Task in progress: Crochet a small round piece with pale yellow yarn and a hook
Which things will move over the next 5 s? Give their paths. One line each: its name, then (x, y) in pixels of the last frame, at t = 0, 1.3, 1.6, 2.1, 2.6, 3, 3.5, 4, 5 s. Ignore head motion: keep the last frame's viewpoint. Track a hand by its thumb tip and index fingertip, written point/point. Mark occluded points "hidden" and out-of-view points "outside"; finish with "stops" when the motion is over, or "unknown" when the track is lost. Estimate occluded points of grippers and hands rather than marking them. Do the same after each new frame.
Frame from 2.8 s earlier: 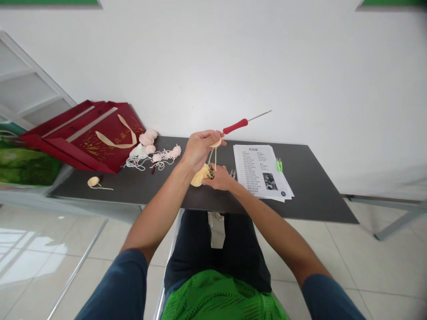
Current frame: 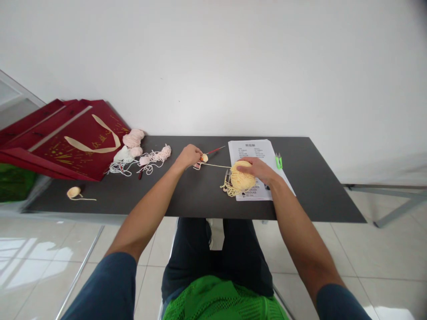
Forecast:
pale yellow yarn ball: (243, 177) (235, 169) (230, 164) (222, 160) (208, 153) (205, 156) (197, 161) (200, 164) (204, 170)
left hand: (203, 159)/(206, 159) (216, 148)/(215, 152) (210, 146)/(209, 147) (221, 162)/(222, 150) (207, 147)/(204, 145) (203, 146)/(199, 148) (200, 144)/(200, 152) (206, 149)/(205, 155) (208, 156)/(209, 160)
right hand: (237, 168)/(236, 167) (233, 161)/(229, 156) (232, 157)/(229, 157) (232, 157)/(228, 150) (222, 164)/(217, 161) (229, 168)/(227, 174) (230, 155)/(229, 160) (220, 165)/(219, 165) (233, 163)/(233, 165)

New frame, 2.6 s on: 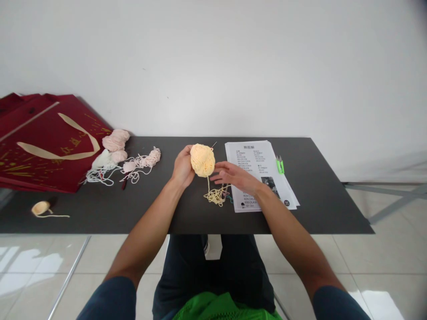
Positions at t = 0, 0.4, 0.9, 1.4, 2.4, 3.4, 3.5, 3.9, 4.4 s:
pale yellow yarn ball: (202, 160) (198, 164) (188, 171) (191, 176) (197, 181) (256, 182) (258, 183) (266, 179) (256, 185)
left hand: (201, 153)/(197, 150) (195, 152)/(191, 154) (191, 150)/(193, 160) (199, 156)/(198, 163) (202, 164)/(203, 168) (243, 215)/(236, 207) (234, 206)/(236, 209) (187, 170)/(184, 168) (194, 151)/(195, 163)
right hand: (218, 174)/(213, 168) (226, 180)/(224, 186) (227, 162)/(226, 167) (215, 174)/(215, 173) (231, 171)/(231, 172) (259, 172)/(254, 168) (261, 175)/(255, 169) (270, 172)/(260, 166) (257, 179)/(249, 170)

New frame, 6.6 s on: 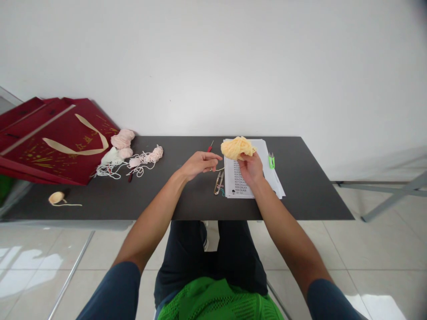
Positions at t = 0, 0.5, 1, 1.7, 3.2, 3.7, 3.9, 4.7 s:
pale yellow yarn ball: (237, 148) (246, 148) (253, 159) (247, 156) (243, 145) (248, 144) (253, 152) (246, 150)
left hand: (221, 162)/(223, 160) (215, 165)/(213, 169) (194, 159)/(193, 152) (219, 161)/(220, 162) (237, 166)/(224, 142) (245, 171)/(241, 173) (218, 146)/(218, 154) (224, 168)/(226, 157)
right hand: (239, 154)/(247, 146) (247, 151)/(248, 141) (260, 150)/(255, 149) (248, 158)/(252, 151) (242, 147)/(243, 143) (249, 146)/(249, 143) (253, 155)/(253, 148) (250, 155)/(252, 143)

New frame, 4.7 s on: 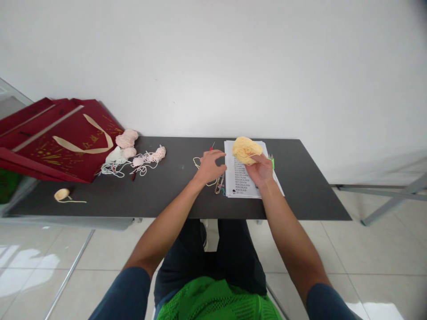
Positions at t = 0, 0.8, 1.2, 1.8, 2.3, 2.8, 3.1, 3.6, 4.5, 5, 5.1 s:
pale yellow yarn ball: (246, 150) (260, 151) (261, 157) (199, 157) (182, 164) (176, 166) stops
red-handled crochet hook: (211, 148) (211, 148) (211, 148) (211, 148) (211, 148) (210, 152) (217, 149) (223, 143) (236, 131) (231, 133) (228, 134)
small round yellow crochet piece: (209, 161) (209, 161) (209, 161) (209, 161) (209, 161) (209, 161) (212, 161) (211, 146) (225, 132) (219, 139) (218, 141)
left hand: (225, 168)/(227, 157) (191, 148)/(192, 157) (200, 150)/(203, 155) (205, 150)/(202, 144) (191, 166)/(186, 160) (203, 149)/(208, 149) (212, 147)/(214, 148) (219, 149)/(217, 145) (219, 156)/(220, 146) (211, 151)/(215, 143) (217, 149)/(217, 144)
right hand: (250, 156)/(252, 144) (264, 149)/(261, 145) (260, 156)/(265, 152) (215, 166)/(209, 148) (219, 159)/(214, 160) (214, 154)/(209, 156) (223, 153)/(217, 155) (226, 149)/(224, 149) (241, 137)/(238, 140) (235, 139)/(233, 143) (233, 141)/(231, 144)

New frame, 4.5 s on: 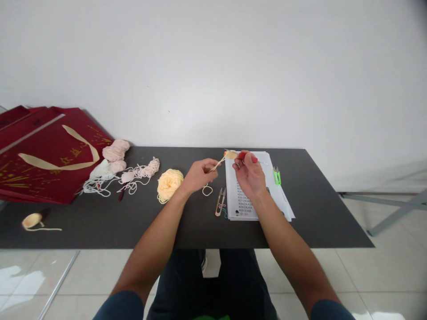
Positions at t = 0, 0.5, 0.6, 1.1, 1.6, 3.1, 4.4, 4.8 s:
red-handled crochet hook: (247, 156) (241, 160) (237, 160) (236, 162) (245, 159) (241, 163) (232, 167) (235, 165)
small round yellow crochet piece: (230, 155) (223, 162) (221, 163) (224, 165) (233, 163) (227, 164) (219, 169) (217, 170)
left hand: (221, 172)/(221, 161) (211, 166)/(216, 157) (218, 165)/(218, 158) (224, 174)/(222, 161) (208, 173)/(211, 173) (206, 167)/(201, 163) (222, 164)/(217, 153) (220, 167)/(219, 156)
right hand: (246, 153)/(242, 155) (239, 155)/(236, 158) (237, 156)/(234, 159) (230, 161)/(233, 159) (239, 157)/(241, 156) (232, 161)/(236, 158) (225, 165)/(226, 163) (227, 164)/(230, 162)

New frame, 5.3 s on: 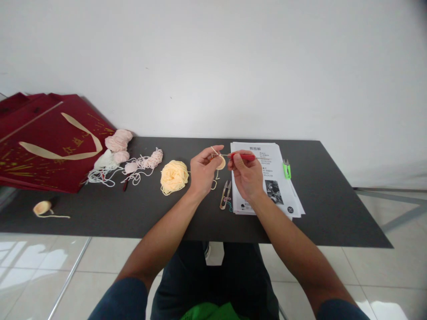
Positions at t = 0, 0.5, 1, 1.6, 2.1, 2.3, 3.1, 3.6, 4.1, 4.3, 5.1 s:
red-handled crochet hook: (244, 156) (242, 156) (240, 157) (242, 158) (246, 156) (251, 156) (247, 164) (239, 174) (241, 163) (246, 160) (254, 161)
left hand: (223, 158)/(222, 147) (225, 160)/(222, 143) (225, 158)/(221, 143) (224, 159)/(220, 144) (225, 159)/(221, 146) (223, 160)/(220, 146) (218, 158)/(216, 147) (220, 155)/(212, 145) (220, 155)/(216, 143) (225, 160)/(220, 146) (222, 161)/(221, 150)
right hand: (235, 155)/(235, 155) (233, 155)/(234, 155) (236, 154)/(233, 155) (233, 159)/(237, 154) (240, 154)/(243, 154) (243, 155)/(248, 155) (235, 162)/(240, 162) (227, 169)/(226, 166) (231, 162)/(234, 158) (237, 159)/(242, 159) (241, 158)/(249, 158)

